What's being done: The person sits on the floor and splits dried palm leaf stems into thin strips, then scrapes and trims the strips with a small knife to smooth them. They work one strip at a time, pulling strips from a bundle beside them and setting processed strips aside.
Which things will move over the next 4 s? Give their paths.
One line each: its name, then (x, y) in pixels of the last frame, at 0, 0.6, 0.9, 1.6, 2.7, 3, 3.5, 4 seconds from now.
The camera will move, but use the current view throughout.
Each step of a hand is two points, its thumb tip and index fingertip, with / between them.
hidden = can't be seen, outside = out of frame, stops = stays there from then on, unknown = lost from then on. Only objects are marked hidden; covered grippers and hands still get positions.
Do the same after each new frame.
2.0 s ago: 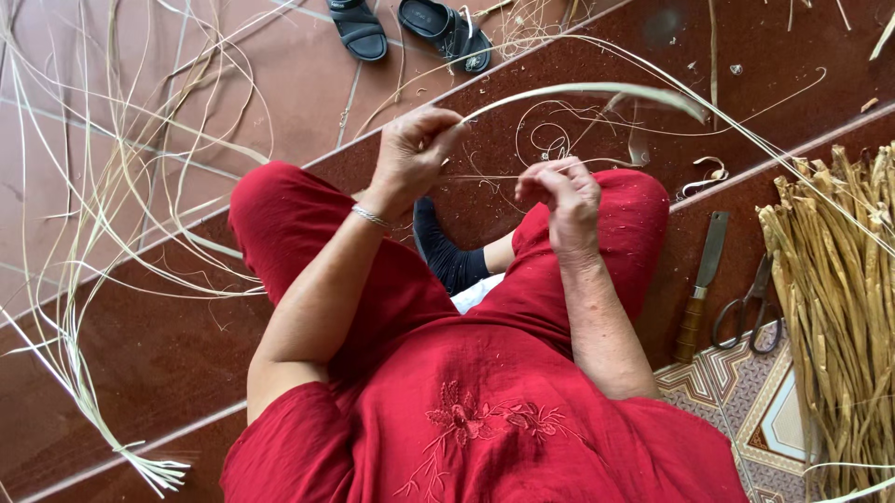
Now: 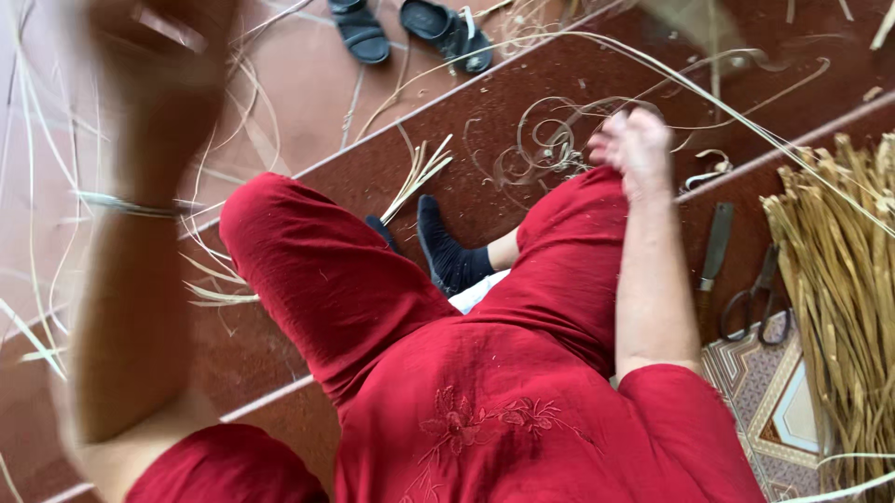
long pale palm strip: hidden (442, 201) (494, 224) (517, 228) (440, 215) (475, 248) (521, 227) (525, 209)
left hand: outside/(205, 4) (409, 206)/(405, 203) (461, 240)/(470, 224) (492, 242)/(495, 234) (403, 236)/(406, 229) (436, 263)/(439, 259) (492, 255)/(499, 241) (478, 245)/(490, 222)
right hand: (613, 104)/(615, 102) (638, 165)/(625, 153) (642, 191)/(626, 188) (593, 218)/(579, 224) (774, 230)/(780, 225) (634, 218)/(621, 180) (592, 215)/(567, 220) (618, 231)/(630, 220)

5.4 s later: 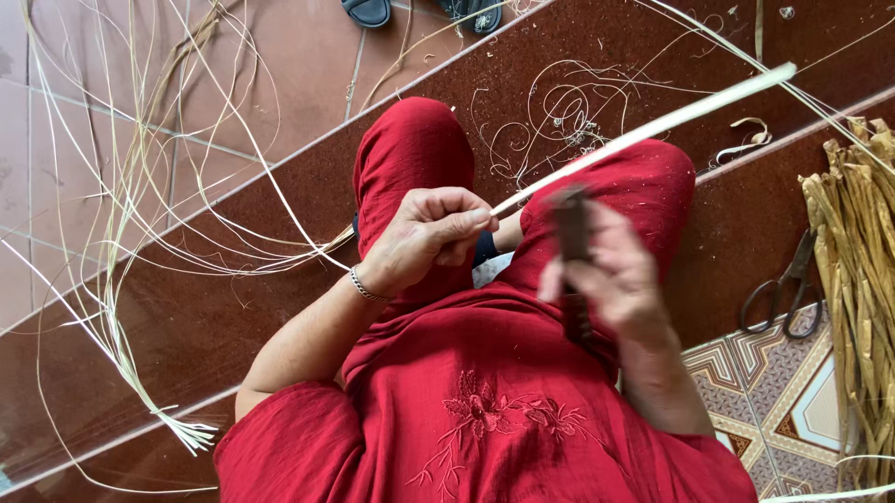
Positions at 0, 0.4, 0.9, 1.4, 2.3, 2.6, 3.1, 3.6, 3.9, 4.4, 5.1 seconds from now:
long pale palm strip: (515, 200) (545, 227) (562, 241) (575, 241) (524, 255) (519, 225) (505, 252) (506, 227) (511, 245) (547, 228) (538, 244)
knife with wooden handle: (573, 260) (526, 260) (537, 265) (546, 258) (643, 230) (573, 281) (540, 256) (748, 288) (627, 265) (593, 248) (634, 231)
left hand: (479, 213)/(486, 229) (483, 246)/(495, 246) (491, 260)/(488, 274) (490, 263)/(487, 279) (484, 267)/(482, 285) (478, 243)/(485, 258) (481, 251)/(482, 270) (466, 249)/(473, 253) (468, 262)/(471, 255) (508, 249)/(536, 220) (478, 266)/(516, 231)
right hand: (574, 260)/(570, 206) (526, 274)/(523, 206) (529, 278)/(532, 219) (544, 273)/(569, 194) (610, 247)/(618, 186) (573, 293)/(587, 214) (538, 268)/(564, 236) (820, 239)/(859, 171) (646, 256)/(637, 193) (592, 258)/(615, 191) (629, 237)/(668, 170)

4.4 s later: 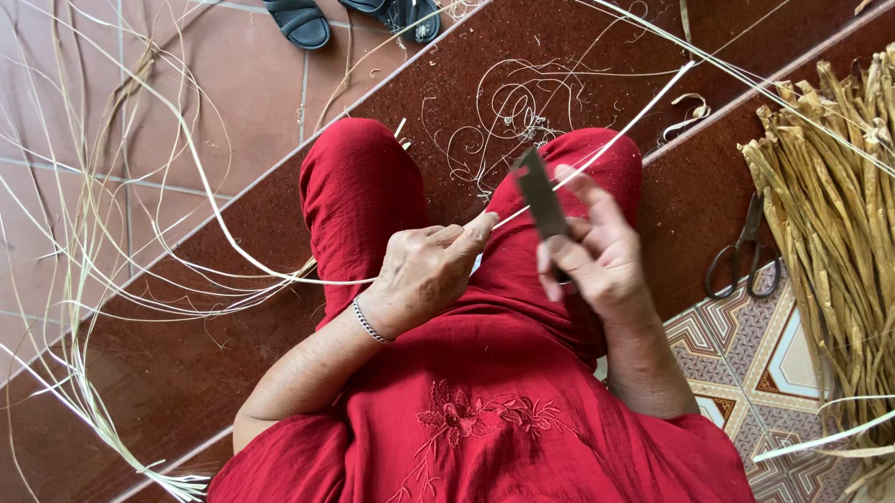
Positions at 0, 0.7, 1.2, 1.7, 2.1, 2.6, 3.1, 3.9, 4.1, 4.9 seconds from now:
long pale palm strip: (506, 219) (501, 236) (479, 224) (491, 194) (493, 208) (501, 208) (494, 226) (473, 252) (455, 258) (444, 237)
knife with wooden handle: (554, 232) (591, 210) (752, 164) (492, 249) (486, 248) (491, 240) (481, 255) (530, 229) (625, 203) (583, 231)
left hand: (473, 245)/(493, 213) (448, 266)/(478, 226) (437, 268)/(446, 245) (437, 238)/(438, 263) (445, 247)/(460, 248) (433, 245)/(435, 267) (440, 256)/(444, 271) (436, 267)/(433, 285) (412, 270)/(413, 287) (408, 260)/(412, 267)
right hand: (553, 242)/(565, 174) (584, 217)/(612, 147) (765, 114)/(795, 75) (500, 257)/(486, 209) (488, 258)/(477, 212) (492, 248)/(488, 198) (482, 266)/(473, 218) (543, 231)/(542, 186) (630, 185)/(622, 148) (594, 207)/(565, 136)

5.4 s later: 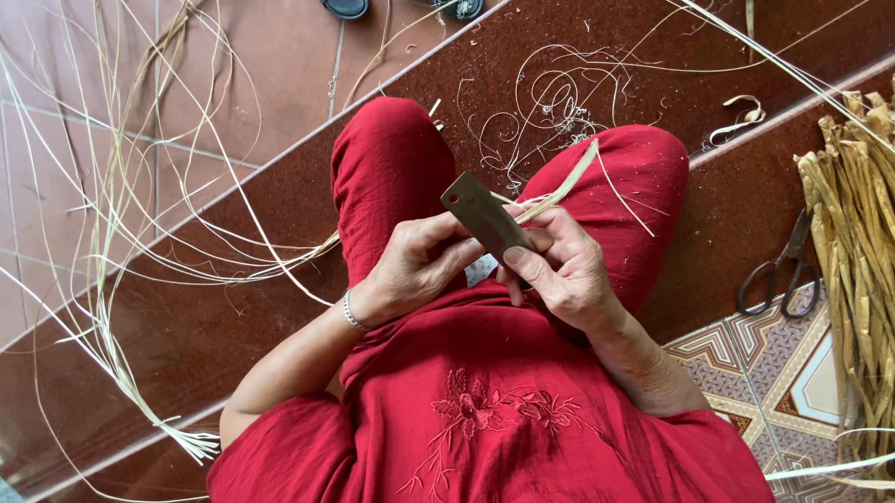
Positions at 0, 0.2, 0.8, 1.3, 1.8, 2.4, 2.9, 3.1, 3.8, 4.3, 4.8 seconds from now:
long pale palm strip: (529, 214) (536, 223) (493, 241) (305, 302) (478, 225) (473, 236) (331, 275) (336, 261) (356, 239) (374, 225) (379, 223)
knife with wooden handle: (512, 243) (516, 250) (632, 207) (520, 259) (683, 206) (521, 243) (619, 221) (588, 239) (596, 252) (596, 272) (600, 283)
left hand: (479, 243)/(485, 238) (478, 248)/(485, 259) (468, 257)/(473, 259) (454, 254)/(464, 239) (450, 243)/(454, 235) (457, 252)/(463, 229) (456, 228)/(463, 221) (463, 222)/(475, 213) (515, 233)/(511, 224) (530, 242)/(530, 233) (542, 249)/(535, 241)
right hand: (518, 254)/(513, 218) (525, 259)/(520, 224) (626, 194)/(630, 159) (522, 266)/(513, 205) (708, 162)/(732, 115) (529, 252)/(525, 193) (652, 182)/(632, 132) (616, 235)/(587, 159) (628, 244)/(575, 193) (636, 268)/(561, 231) (641, 279)/(564, 246)

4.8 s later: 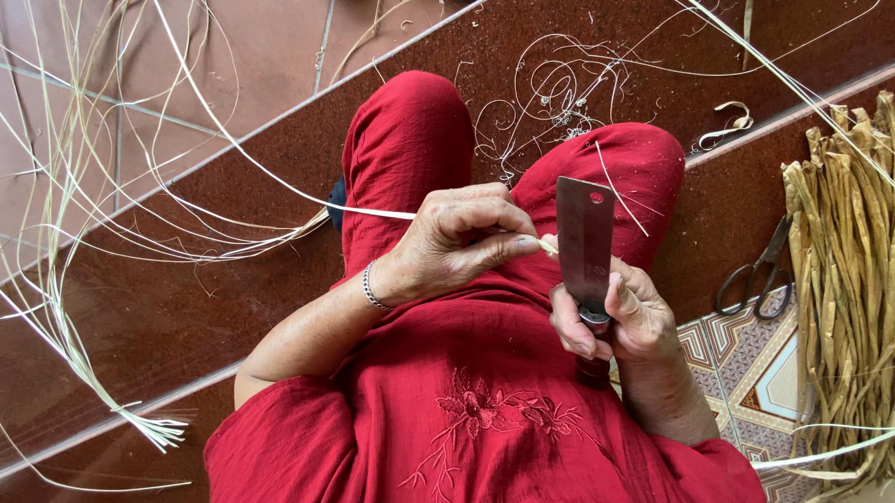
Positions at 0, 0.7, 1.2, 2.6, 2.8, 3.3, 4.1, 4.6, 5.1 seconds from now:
long pale palm strip: (371, 211) (370, 214) (370, 211) (387, 225) (385, 211) (381, 205) (374, 205) (372, 222) (373, 215)
knife with wooden handle: (587, 282) (582, 283) (582, 277) (594, 284) (595, 279) (581, 272) (580, 275) (579, 255) (574, 259)
left hand: (534, 246)/(528, 237) (536, 256)/(525, 249) (538, 251)/(525, 246) (566, 263)/(550, 249) (563, 261)/(545, 248) (548, 262)/(522, 252) (532, 266)/(526, 254) (531, 253)/(531, 239) (518, 249)/(509, 244)
right hand: (628, 280)/(554, 243) (622, 281)/(555, 246) (619, 278)/(548, 239) (615, 309)/(571, 242) (621, 302)/(569, 244) (620, 279)/(554, 245) (619, 277)/(542, 250) (621, 260)/(548, 228) (613, 262)/(531, 238)

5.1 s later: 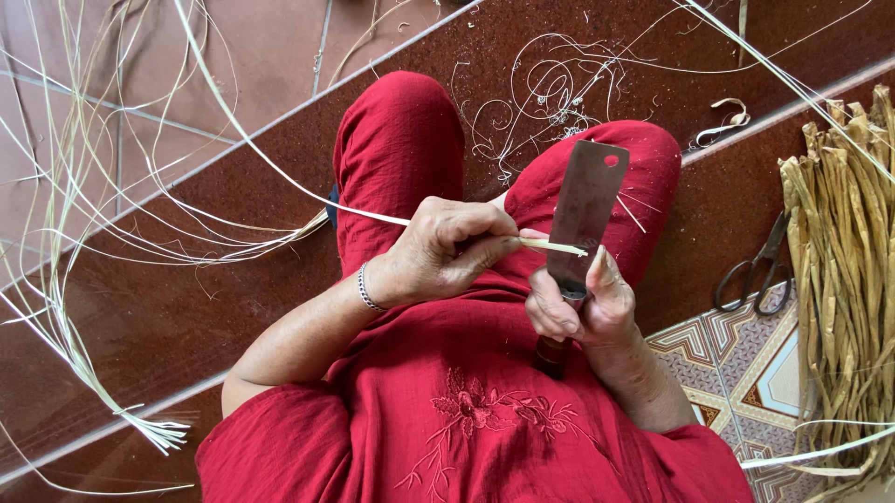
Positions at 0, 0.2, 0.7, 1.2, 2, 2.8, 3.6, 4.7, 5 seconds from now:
long pale palm strip: (371, 215) (370, 215) (369, 211) (374, 211) (369, 215) (383, 283) (381, 265) (313, 266) (305, 239)
knife with wooden handle: (572, 257) (560, 256) (560, 239) (735, 232) (711, 250) stops
left hand: (516, 247)/(507, 242) (518, 252)/(508, 247) (514, 225)/(510, 218) (528, 232)/(533, 199) (512, 232)/(533, 217) (428, 493)/(478, 492) (508, 416)/(505, 390) (486, 280)/(462, 269) (464, 235)/(444, 230)
right hand: (611, 259)/(529, 236) (595, 259)/(530, 238) (594, 224)/(525, 209) (705, 237)/(780, 216) (675, 241)/(647, 205) outside (704, 269)/(678, 276) (725, 116)/(703, 141) (725, 83)/(708, 105)

